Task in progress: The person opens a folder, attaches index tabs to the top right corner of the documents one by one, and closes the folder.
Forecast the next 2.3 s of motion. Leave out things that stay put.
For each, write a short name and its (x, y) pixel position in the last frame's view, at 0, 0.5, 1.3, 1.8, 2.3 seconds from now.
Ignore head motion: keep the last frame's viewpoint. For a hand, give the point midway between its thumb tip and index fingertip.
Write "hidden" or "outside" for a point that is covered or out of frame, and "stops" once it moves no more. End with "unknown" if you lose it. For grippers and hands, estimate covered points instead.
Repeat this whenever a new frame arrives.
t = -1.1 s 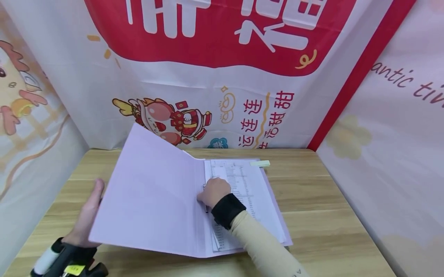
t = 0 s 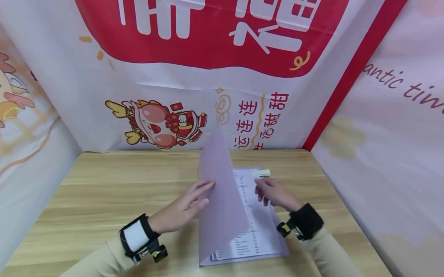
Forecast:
lavender document folder: (232, 212) (243, 207) (240, 212) stops
left hand: (206, 189) (215, 206) (219, 215) (220, 215) unknown
right hand: (251, 187) (272, 199) (268, 215) (267, 216) unknown

